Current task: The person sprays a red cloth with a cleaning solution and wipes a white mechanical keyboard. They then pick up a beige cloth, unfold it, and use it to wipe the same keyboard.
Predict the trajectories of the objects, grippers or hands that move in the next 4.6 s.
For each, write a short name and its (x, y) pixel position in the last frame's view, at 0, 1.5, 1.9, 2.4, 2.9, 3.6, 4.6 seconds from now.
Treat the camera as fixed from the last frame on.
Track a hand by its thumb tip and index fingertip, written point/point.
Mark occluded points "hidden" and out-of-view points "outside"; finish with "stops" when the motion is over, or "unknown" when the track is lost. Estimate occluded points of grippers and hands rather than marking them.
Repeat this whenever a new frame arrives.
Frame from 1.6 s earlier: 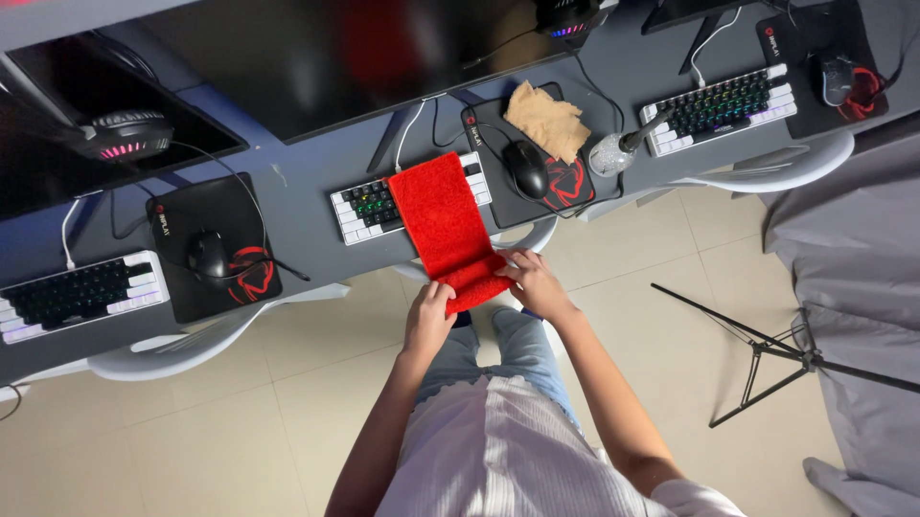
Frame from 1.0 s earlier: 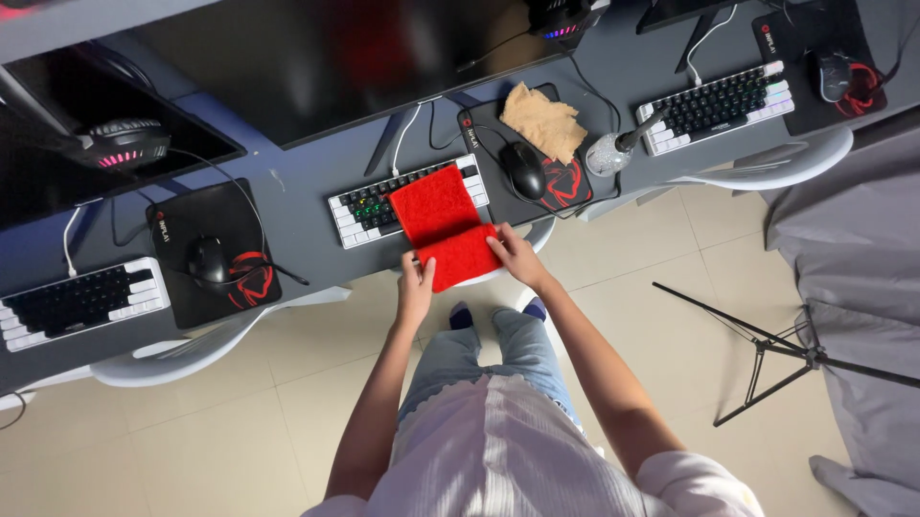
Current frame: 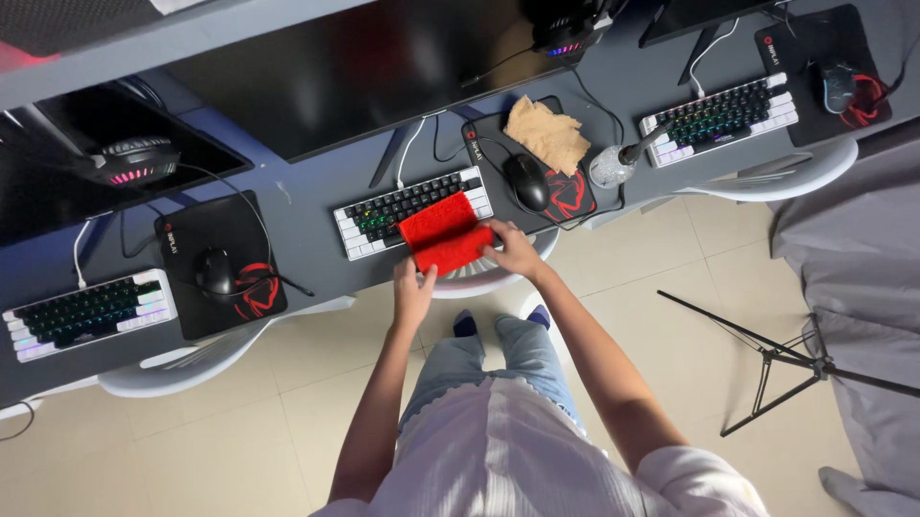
red cloth: (447, 236) (436, 205) (436, 198) (437, 212) stops
beige cloth: (546, 135) (546, 135) (546, 135) (546, 135) (539, 130) (624, 164) (668, 371)
clear spray bottle with black nozzle: (615, 164) (615, 164) (615, 164) (615, 164) (615, 164) (668, 207) (677, 451)
left hand: (435, 268)/(422, 258) (416, 195)/(399, 178) (444, 212)/(424, 180) (516, 182)/(511, 157) (559, 144)/(556, 138) (612, 160)/(643, 135) (668, 354)/(725, 340)
right hand: (482, 249)/(479, 228) (459, 197)/(464, 164) (442, 215)/(439, 180) (526, 198)/(534, 166) (632, 183)/(658, 148) (674, 190)/(669, 168) (668, 443)/(667, 428)

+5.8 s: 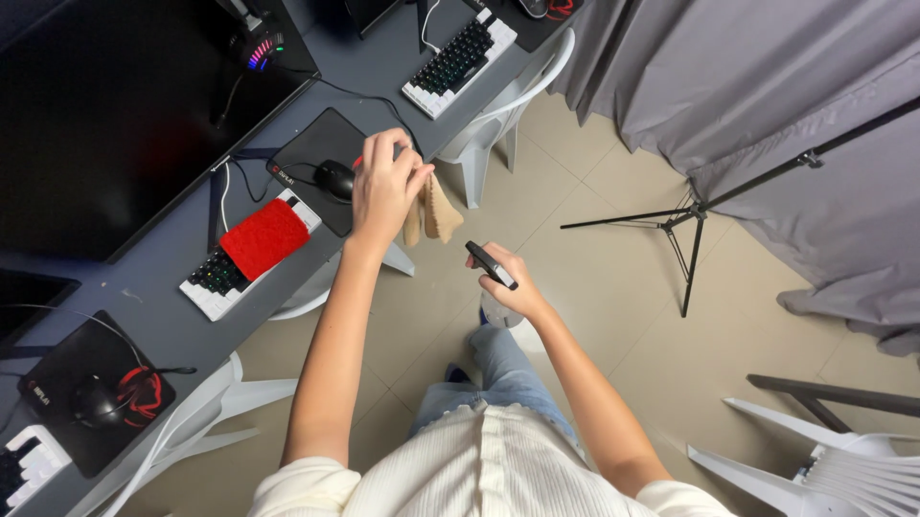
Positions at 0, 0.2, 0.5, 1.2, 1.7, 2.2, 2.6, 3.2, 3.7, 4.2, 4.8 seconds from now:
beige cloth: (430, 210) (420, 200) (397, 179) (366, 174) (366, 183) (372, 245) (366, 288) (383, 290) (413, 288) (409, 278) (390, 290)
clear spray bottle with black nozzle: (497, 287) (487, 270) (473, 229) (357, 150) (359, 134) stops
left hand: (431, 165)/(411, 166) (414, 146)/(398, 148) (382, 138)/(378, 148) (349, 154)/(353, 167) (353, 162)/(359, 170) (345, 222)/(343, 229) (324, 271)/(322, 276) (314, 266)/(323, 268) (388, 277)/(396, 276) (405, 290)/(401, 268) (396, 300)/(396, 278)
right hand: (485, 281)/(471, 264) (472, 262)/(461, 249) (457, 221)/(447, 212) (332, 144)/(335, 95) (374, 147)/(368, 124) (395, 238)/(416, 231) (427, 277)/(431, 270) (442, 288)/(454, 298) (435, 260)/(430, 271) (410, 277)/(410, 252) (415, 291)/(402, 254)

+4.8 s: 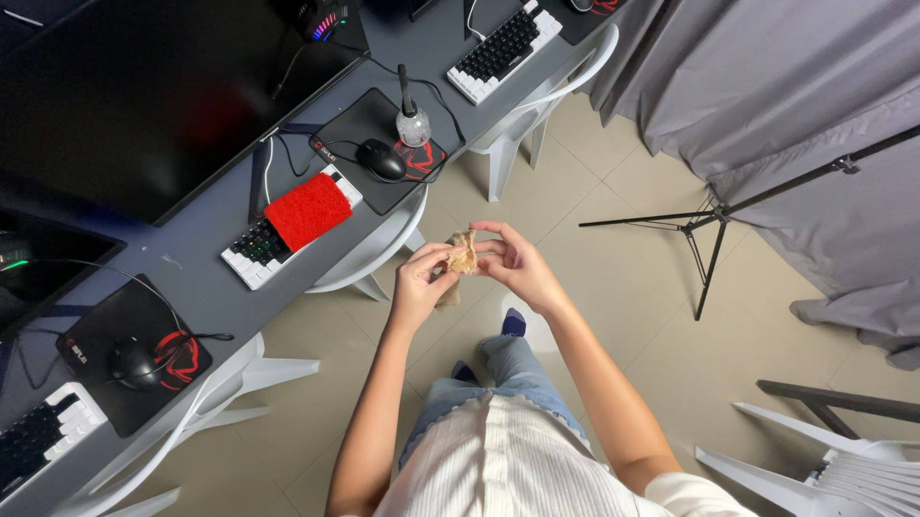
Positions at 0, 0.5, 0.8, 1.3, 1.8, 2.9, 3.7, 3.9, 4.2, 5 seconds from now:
beige cloth: (459, 260) (479, 284) (476, 284) (472, 292) (442, 253) (465, 228) (444, 224) (444, 257) (447, 232) (431, 253)
left hand: (459, 272)/(461, 250) (467, 270)/(467, 247) (468, 271)/(459, 251) (458, 271)/(449, 258) (415, 290)/(400, 283) (401, 291)/(386, 268) (349, 248)/(352, 242) (343, 241)/(353, 246) (401, 241)/(406, 244) (381, 253)/(384, 257)
right hand: (483, 263)/(471, 225) (471, 278)/(472, 245) (475, 269)/(482, 258) (459, 262)/(467, 256) (461, 206)/(468, 203) (538, 150)/(542, 150) (543, 180)/(543, 182) (526, 185)/(526, 189) (491, 207)/(494, 207) (471, 225)/(472, 226)

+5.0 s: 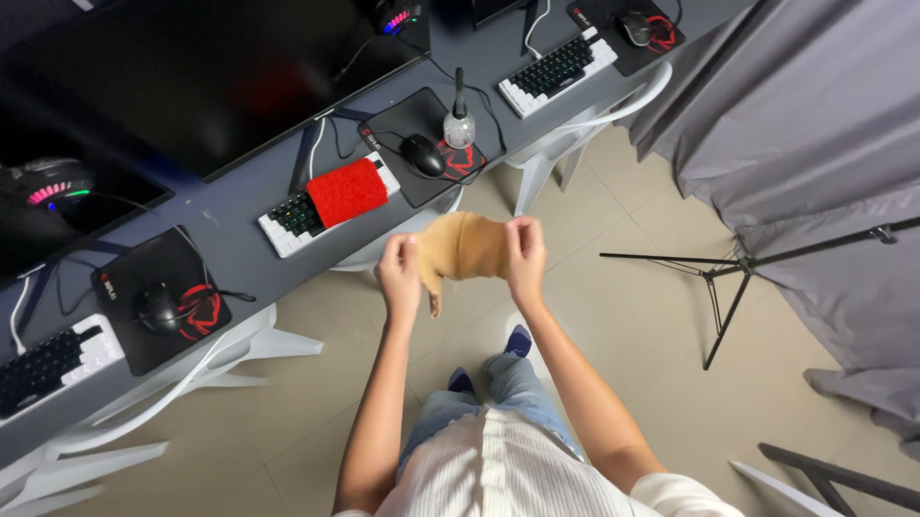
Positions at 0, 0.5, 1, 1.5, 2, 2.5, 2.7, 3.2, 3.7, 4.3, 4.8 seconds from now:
beige cloth: (461, 247) (398, 253) (346, 211) (341, 198) (342, 189) (345, 200) (337, 192) (335, 152) (345, 103) (327, 88) (309, 106)
left hand: (414, 239)/(416, 243) (305, 240)/(306, 238) (265, 213)/(267, 217) (294, 242)/(285, 239) (298, 230)/(291, 235) (300, 251)/(290, 249) (293, 245)/(291, 240) (318, 182)/(297, 155) (353, 121)/(334, 111) (299, 109)/(292, 109) (269, 101)/(255, 96)
right hand: (505, 226)/(505, 227) (473, 190)/(477, 191) (397, 147)/(403, 150) (404, 180)/(402, 178) (406, 174)/(408, 176) (411, 187)/(413, 188) (401, 174)/(399, 160) (326, 165)/(308, 144) (345, 76)/(342, 75) (349, 37)/(343, 27) (338, 63)/(334, 48)

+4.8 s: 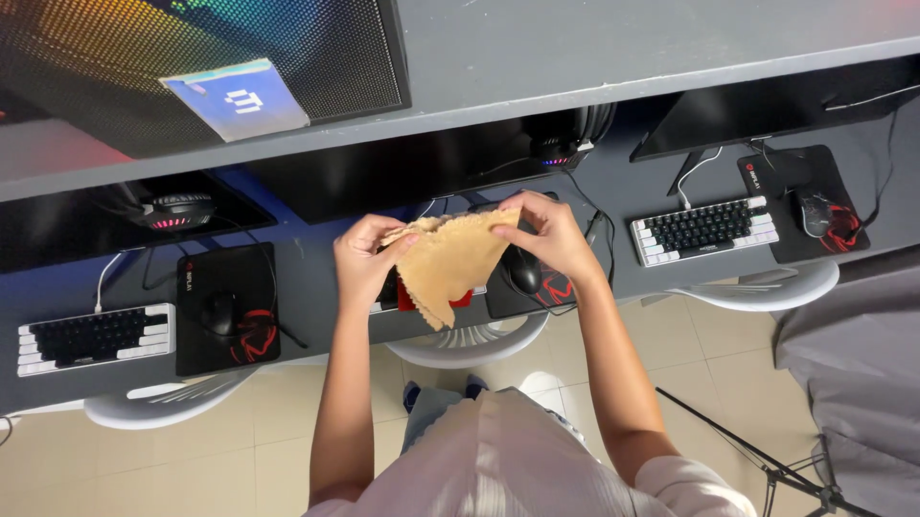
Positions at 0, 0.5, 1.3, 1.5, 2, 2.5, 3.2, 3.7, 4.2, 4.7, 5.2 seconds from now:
beige cloth: (450, 258) (446, 226) (438, 245) (461, 247) (468, 260) (429, 280) (436, 282) (429, 283) (400, 280) (408, 275) (433, 264)
left hand: (414, 236)/(402, 227) (403, 222)/(395, 202) (448, 270)/(437, 247) (444, 268)/(435, 256) (378, 290)/(385, 284) (365, 278)/(371, 281) (382, 277)/(371, 279) (370, 277)/(362, 275) (381, 287)/(370, 266) (398, 282)/(379, 252) (445, 274)/(430, 234)
right hand: (498, 230)/(501, 213) (495, 212)/(498, 181) (431, 228)/(439, 231) (464, 210)/(463, 212) (528, 213)/(524, 220) (483, 235)/(490, 240) (487, 250)/(498, 263) (488, 244)/(496, 246) (418, 302)/(405, 249) (411, 298)/(411, 278) (429, 315)/(437, 280)

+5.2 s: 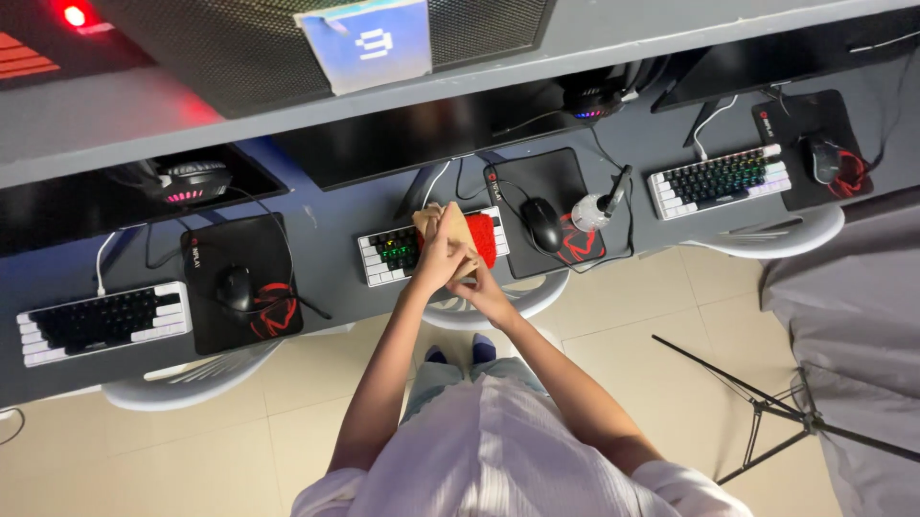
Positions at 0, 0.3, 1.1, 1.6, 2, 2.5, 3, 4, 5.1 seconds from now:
beige cloth: (451, 234) (452, 244) (473, 218) (461, 217) (461, 253) (460, 247) (461, 245) (458, 239) (454, 254)
left hand: (464, 244)/(447, 203) (448, 239)/(446, 219) (449, 219)/(445, 204) (433, 239)/(415, 226) (431, 287)/(427, 277) (429, 273)/(421, 248) (433, 277)/(433, 253) (421, 208)/(416, 208) (430, 268)/(425, 254)
right hand: (452, 287)/(456, 251) (468, 270)/(463, 274) (509, 224)/(507, 223) (524, 237)/(524, 229) (505, 277)/(503, 271) (499, 263)/(500, 259) (482, 291)/(481, 264) (495, 199)/(491, 199) (489, 248)/(495, 245)

